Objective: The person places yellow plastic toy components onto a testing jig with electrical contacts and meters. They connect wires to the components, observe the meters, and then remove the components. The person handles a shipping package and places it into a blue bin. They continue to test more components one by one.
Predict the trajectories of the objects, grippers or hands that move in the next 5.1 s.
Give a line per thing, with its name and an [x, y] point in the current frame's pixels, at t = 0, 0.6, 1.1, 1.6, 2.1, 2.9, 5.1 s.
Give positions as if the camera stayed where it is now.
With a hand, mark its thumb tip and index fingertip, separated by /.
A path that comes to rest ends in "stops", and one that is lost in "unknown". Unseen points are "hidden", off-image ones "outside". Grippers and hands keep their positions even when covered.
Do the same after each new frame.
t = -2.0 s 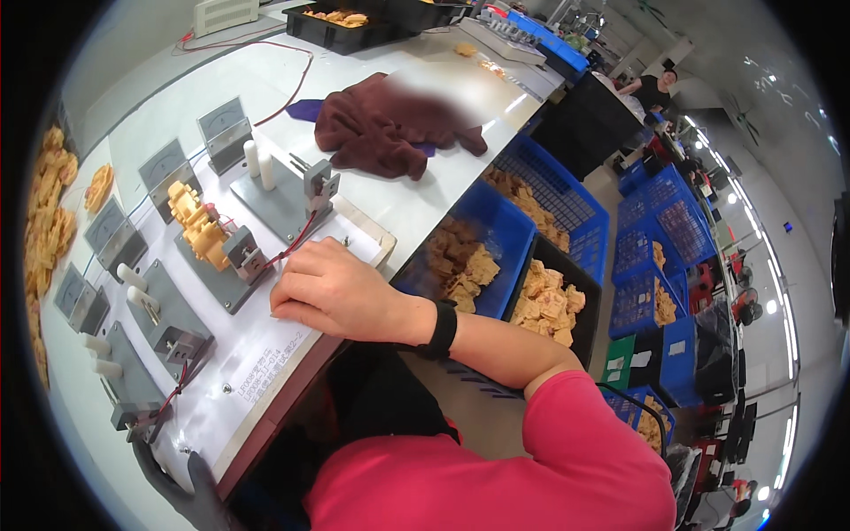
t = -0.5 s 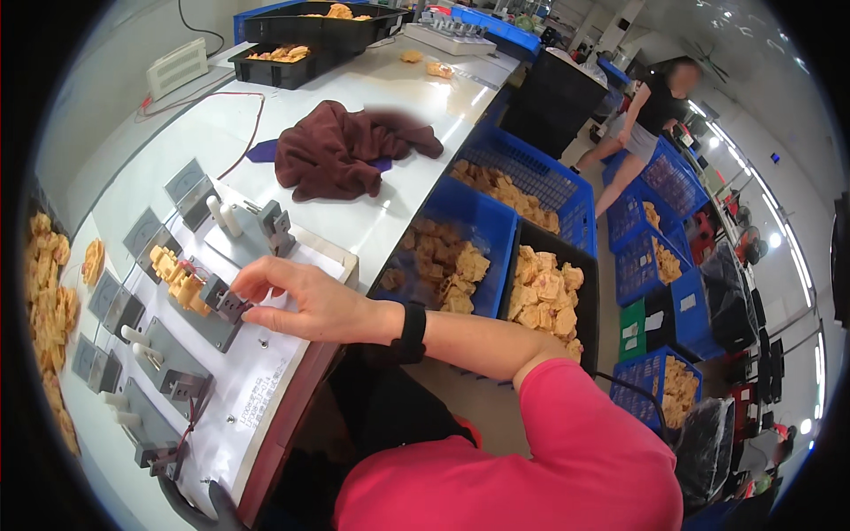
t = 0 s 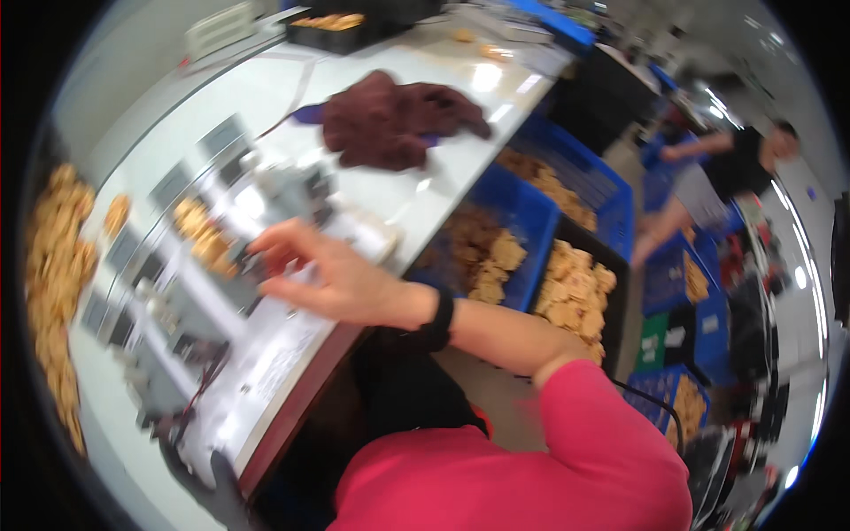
left hand: [211, 452]/[164, 429] [235, 455]/[176, 433] [236, 449]/[174, 430] [235, 444]/[174, 427] [240, 420]/[179, 403] [237, 416]/[178, 396] [237, 412]/[179, 388]
right hand: [271, 294]/[260, 250] [304, 276]/[282, 233] [309, 265]/[291, 222] [317, 249]/[303, 210] [306, 230]/[301, 203] [323, 194]/[312, 174] unknown

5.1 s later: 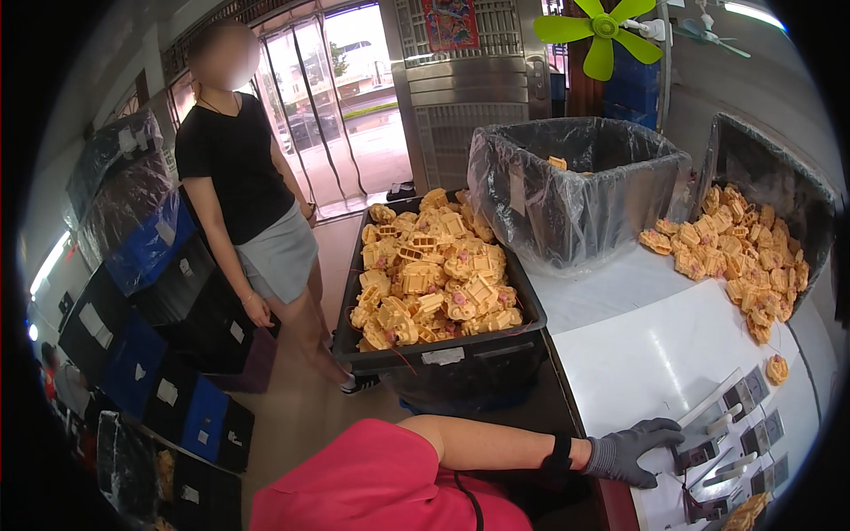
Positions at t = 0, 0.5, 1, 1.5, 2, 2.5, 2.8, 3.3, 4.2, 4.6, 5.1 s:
yellow plastic gearbox with red wire: [746, 512] [746, 512] [746, 512] [746, 512] [746, 512] [746, 512] outside hidden outside outside outside

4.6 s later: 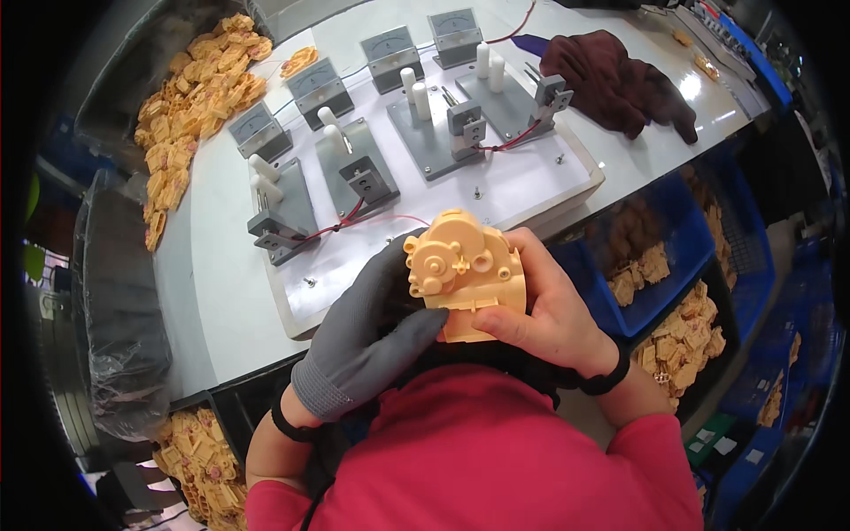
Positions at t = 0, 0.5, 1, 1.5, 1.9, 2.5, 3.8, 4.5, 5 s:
yellow plastic gearbox with red wire: [465, 273] [474, 272] [498, 272] [514, 270] [546, 313] [381, 361] [252, 175] [260, 188] [260, 188]
left hand: [432, 315]/[419, 237] [442, 311]/[426, 234] [419, 319]/[404, 238] [422, 318]/[404, 241] [280, 277]/[275, 240] [390, 411]/[371, 317] [256, 202]/[260, 169] [230, 255]/[200, 184] [258, 267]/[231, 208]
right hand: [472, 321]/[478, 254] [478, 322]/[489, 261] [494, 321]/[517, 262] [502, 308]/[532, 262] [546, 326]/[554, 308] [430, 403]/[397, 326] unknown

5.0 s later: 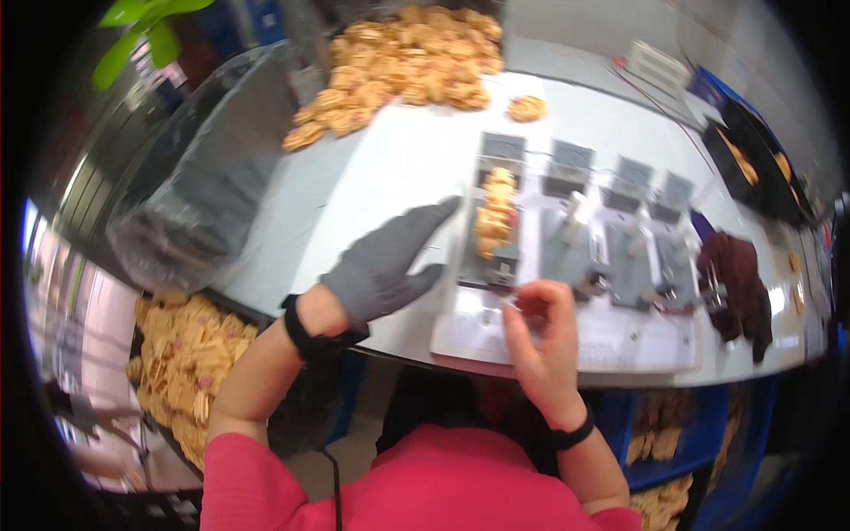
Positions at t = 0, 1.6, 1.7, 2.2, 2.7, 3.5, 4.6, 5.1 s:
left hand: [438, 266]/[456, 201] [422, 309]/[437, 240] [428, 306]/[444, 239] [431, 308]/[444, 241] [430, 308]/[444, 240] [434, 306]/[447, 235] [430, 309]/[444, 238] [451, 268]/[454, 207]
right hand: [511, 314]/[528, 293] [499, 323]/[502, 314] [503, 322]/[505, 313] [501, 324]/[502, 314] [499, 323]/[500, 314] [498, 325]/[501, 320] [497, 319]/[504, 314] [506, 313]/[530, 274]

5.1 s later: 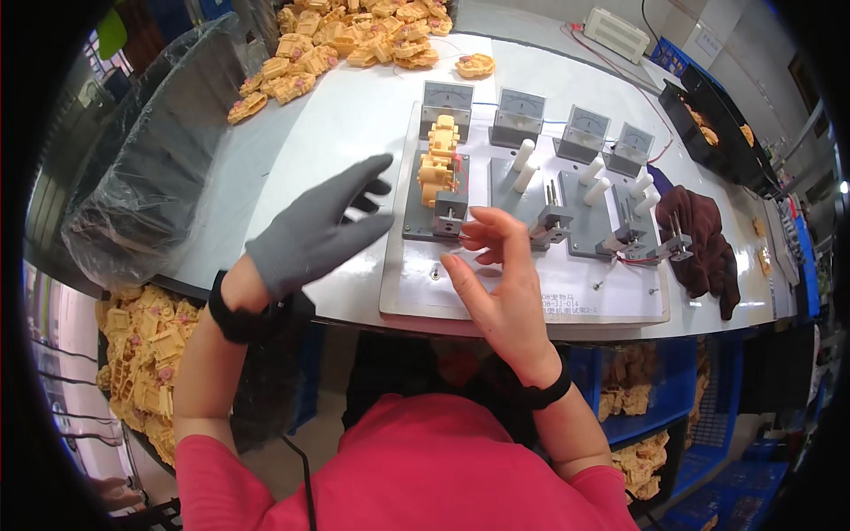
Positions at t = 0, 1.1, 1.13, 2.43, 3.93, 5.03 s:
yellow plastic gearbox with red wire: [438, 159] [452, 123] [452, 104] hidden hidden hidden
yellow plastic gearbox with pink cap: [475, 65] [475, 65] [475, 65] [475, 65] [467, 64] [364, 113]
left hand: [385, 222]/[385, 160] [481, 155]/[461, 95] [474, 131]/[448, 73] [270, 97]/[267, 93] [285, 119]/[277, 105] [231, 102]/[239, 93]
right hand: [447, 265]/[470, 222] [446, 261]/[451, 239] [444, 263]/[449, 240] [534, 133]/[531, 84] [452, 56]/[481, 57] [282, 103]/[277, 74]

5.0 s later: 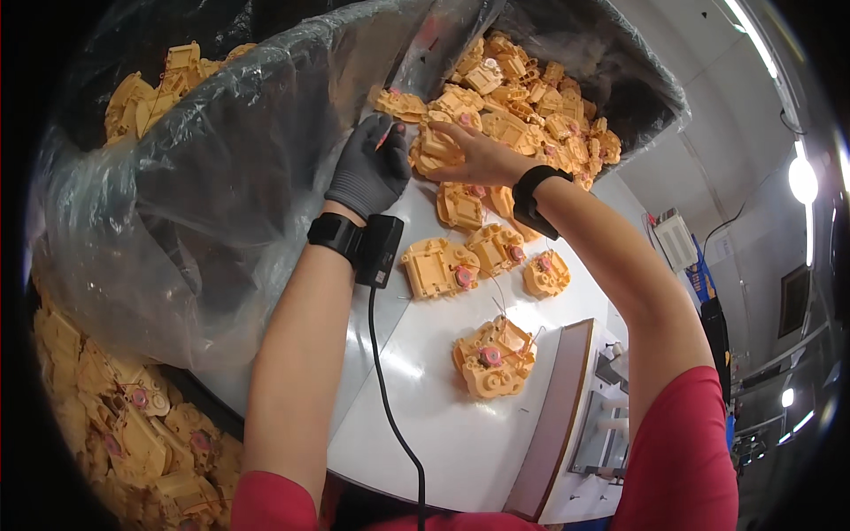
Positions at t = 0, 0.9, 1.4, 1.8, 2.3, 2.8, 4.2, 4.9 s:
yellow plastic gearbox with pink cap: [494, 358] [494, 358] [494, 358] [494, 358] [494, 358] [490, 386] outside [581, 463]
yellow plastic gearbox with pink cap: [436, 149] [422, 263] stops
yellow plastic gearbox with thin wire: hidden [575, 256] [575, 256] [579, 262] [484, 182] stops
left hand: [371, 117]/[394, 118] [383, 121]/[415, 121] [373, 116]/[415, 117] [378, 112]/[436, 110] [448, 89]/[512, 106] [484, 413]/[509, 340] outside/[440, 486] [567, 468]/[560, 426]
right hand: [432, 177]/[436, 125] [509, 137]/[524, 116] [478, 174]/[474, 152] [558, 236]/[571, 227] [721, 362]/[700, 329] outside/[616, 526] [598, 460]/[629, 433] [581, 482]/[586, 479]

